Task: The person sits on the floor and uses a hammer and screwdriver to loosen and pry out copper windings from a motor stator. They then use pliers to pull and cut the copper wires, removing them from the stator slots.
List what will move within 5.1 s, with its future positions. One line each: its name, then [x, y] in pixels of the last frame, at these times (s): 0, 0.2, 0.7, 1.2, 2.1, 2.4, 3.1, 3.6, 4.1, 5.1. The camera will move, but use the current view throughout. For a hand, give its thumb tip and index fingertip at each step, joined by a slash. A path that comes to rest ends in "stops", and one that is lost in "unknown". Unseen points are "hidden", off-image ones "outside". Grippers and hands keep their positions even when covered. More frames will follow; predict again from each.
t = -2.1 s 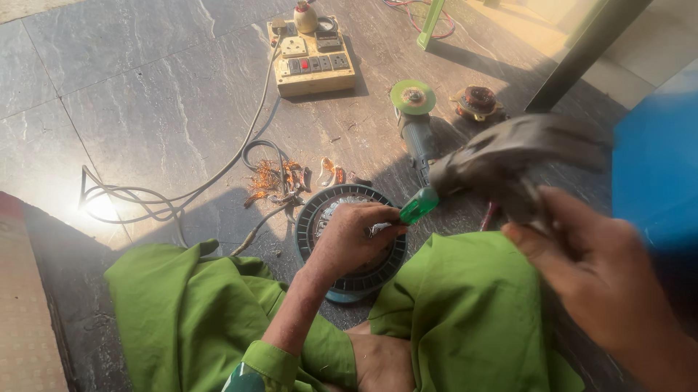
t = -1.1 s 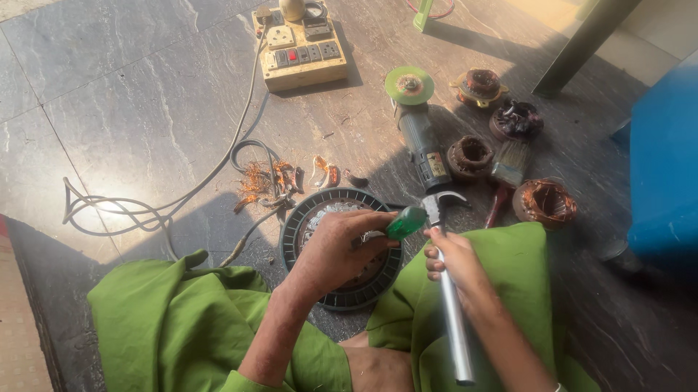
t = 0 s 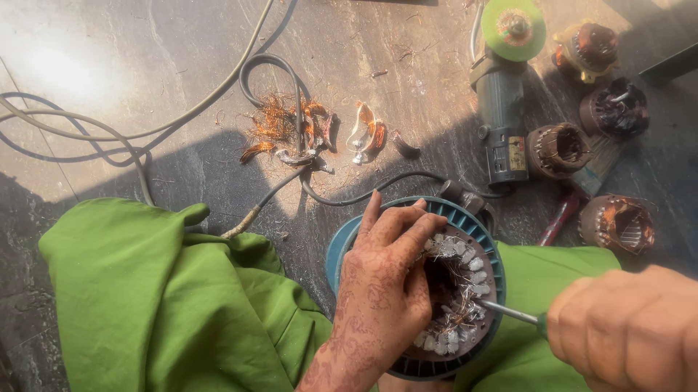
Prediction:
green-handled screwdriver: [540, 320] [550, 316] [589, 319] [589, 354] [555, 150] [574, 146] [675, 250] [650, 235] [627, 217] [596, 228]
blue motor housing with stator: [425, 289] [428, 271] [445, 254] [429, 255] [404, 176] [409, 173] [426, 199] [427, 200] [429, 202] [438, 204]
left hand: [413, 261]/[443, 226] [419, 257]/[451, 220] [445, 242]/[492, 212] [453, 247]/[488, 221] [466, 167]/[454, 105] [481, 156]/[480, 127] [492, 189]/[508, 172] [483, 193]/[505, 171] [472, 196]/[505, 177] [495, 194]/[529, 175]
right hand: [673, 368]/[659, 384] outside/[671, 370] outside outside/[668, 374] [579, 146]/[560, 143] [600, 134]/[577, 156] outside outside outside outside/[676, 237]

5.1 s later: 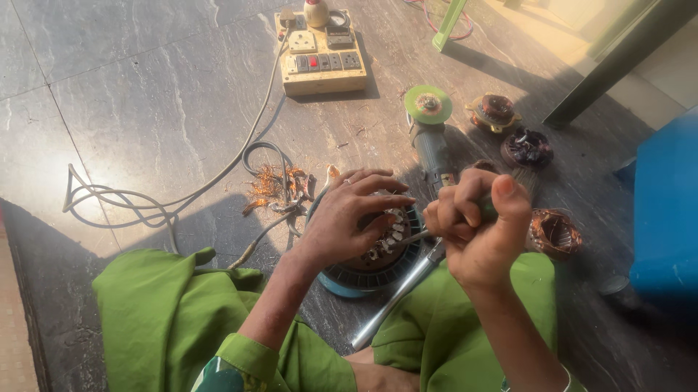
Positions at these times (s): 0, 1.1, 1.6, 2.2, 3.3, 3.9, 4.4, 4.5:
steel claw hammer: [404, 291] [397, 288] [426, 277] [527, 209] [614, 212] [662, 191] outside [564, 191]
green-handled screwdriver: [442, 226] [414, 176] [417, 173] [405, 172] [417, 196] [424, 198] [424, 203] [428, 207]
blue motor housing with stator: [363, 235] [364, 256] stops
left hand: [393, 220]/[411, 203] [401, 222]/[408, 209] [403, 221]/[408, 209] [400, 220]/[406, 211] [400, 228]/[408, 214] [400, 229]/[409, 216] [400, 232]/[410, 220] [403, 236]/[411, 225]
right hand: [510, 177]/[477, 222] [391, 250]/[433, 226] [430, 232]/[430, 234] [505, 236]/[530, 174] [596, 227]/[620, 157] [617, 224]/[629, 157] [611, 225]/[629, 148] [584, 221]/[599, 148]

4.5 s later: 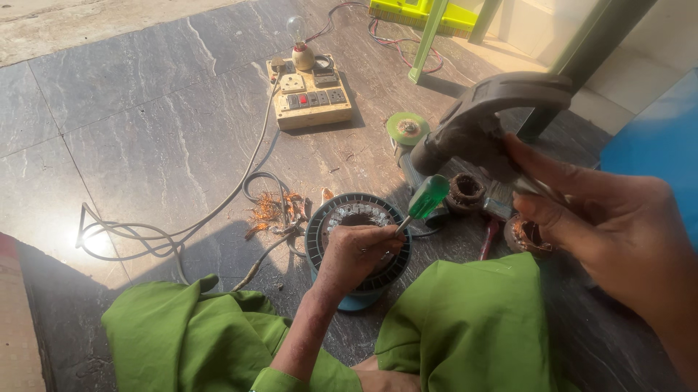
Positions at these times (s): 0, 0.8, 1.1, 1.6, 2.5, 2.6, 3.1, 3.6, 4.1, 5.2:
steel claw hammer: [521, 174] [551, 163] [654, 57] [590, 136] [522, 192] [571, 169] [646, 139] [619, 182] [603, 181] [495, 191]
green-handled screwdriver: [416, 212] [409, 206] [405, 209] [403, 212] [400, 221] [402, 224] [403, 224] [394, 253] [392, 230] [376, 194]
left hand: [395, 242]/[402, 231] [392, 243]/[399, 231] [391, 243]/[397, 236] [390, 248]/[397, 242] [387, 256]/[395, 249] [389, 261]/[393, 254] [388, 260]/[384, 261] [379, 276]/[389, 264] [375, 255]/[391, 241] [375, 222]/[374, 220]
right hand: [546, 201]/[548, 139] [554, 222]/[554, 151] [561, 182]/[565, 103] [544, 210]/[539, 139] [563, 222]/[564, 214] [578, 209]/[582, 196] [589, 204]/[594, 156] [594, 232]/[606, 151] [586, 228]/[615, 130] [495, 217]/[492, 159]

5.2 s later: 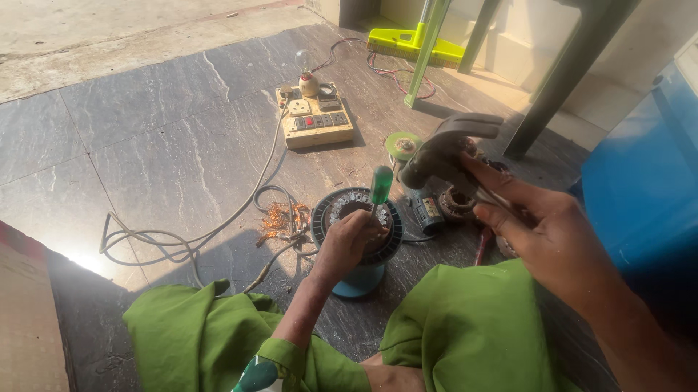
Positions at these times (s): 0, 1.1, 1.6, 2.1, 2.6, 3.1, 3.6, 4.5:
steel claw hammer: [480, 191] [451, 174] [456, 169] [479, 147] [499, 130] [527, 112] [512, 132] [439, 270]
green-handled screwdriver: [376, 201] [371, 192] [370, 190] [370, 194] [369, 195] [361, 199] [358, 201] [337, 198]
left hand: [375, 227]/[374, 226] [369, 221]/[370, 218] [370, 218]/[372, 214] [367, 217]/[372, 213] [369, 215]/[373, 210] [358, 217]/[362, 213] [357, 219]/[361, 216] [339, 222]/[344, 210]
right hand: [481, 214]/[476, 164] [448, 196]/[444, 153] [454, 195]/[454, 143] [480, 167]/[476, 114] [490, 159]/[495, 100] [509, 161]/[523, 99] [483, 177]/[496, 113] [426, 231]/[426, 207]

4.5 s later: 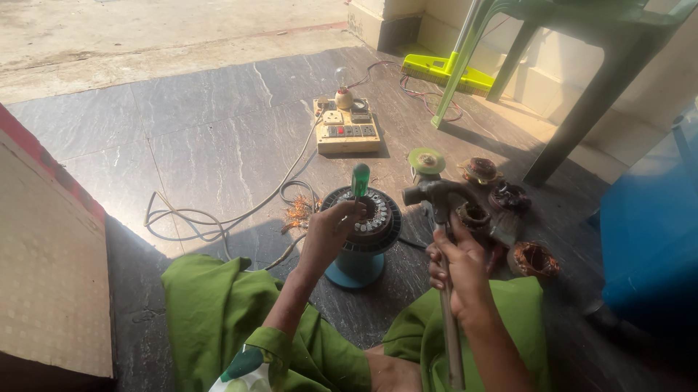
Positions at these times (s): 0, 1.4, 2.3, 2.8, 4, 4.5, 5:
steel claw hammer: [446, 272] [395, 280] stops
green-handled screwdriver: [358, 194] [408, 209] [426, 249] [438, 235] [432, 358] [404, 280] [415, 261]
blue motor housing with stator: [360, 232] [364, 258] [372, 255] [372, 254] [372, 252] [363, 225] [363, 219]
left hand: [357, 216]/[362, 205] [349, 241]/[353, 223] [390, 231]/[388, 222] [388, 228]/[386, 221] [389, 226]/[387, 218] [378, 196]/[378, 191] [375, 190]/[371, 184]
right hand: [436, 231]/[439, 211] [396, 200]/[398, 222] [466, 248]/[455, 255] [489, 226]/[466, 233] outside/[445, 381] [394, 292]/[398, 289] [426, 280]/[412, 260]

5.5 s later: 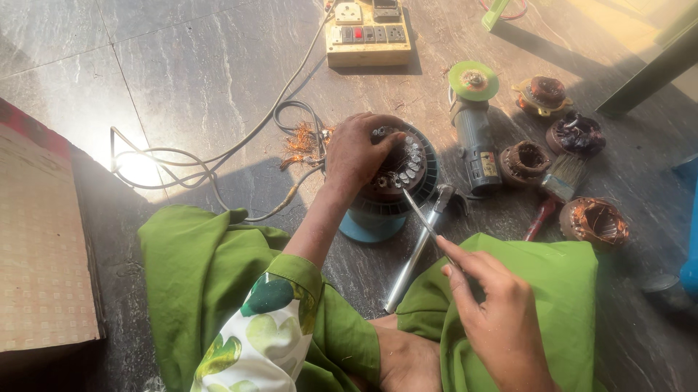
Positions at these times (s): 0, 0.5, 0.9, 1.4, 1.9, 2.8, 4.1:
green-handled screwdriver: [445, 250] [445, 232] [430, 232] [445, 202] [443, 191] [435, 182] [444, 174]
blue motor housing with stator: [383, 174] [385, 175] [383, 173] [381, 168] [383, 169] [380, 150] [378, 144]
left hand: [404, 136]/[399, 129] [404, 136]/[402, 130] [405, 136]/[405, 130] [402, 129]/[403, 122] [406, 126]/[404, 118] [381, 102]/[375, 95] [381, 97]/[376, 89]
right hand: [451, 271]/[444, 242] [455, 267]/[442, 218] [452, 269]/[436, 226] [452, 212]/[450, 199] [450, 196]/[448, 188] [437, 195]/[436, 185] [457, 200]/[444, 177]

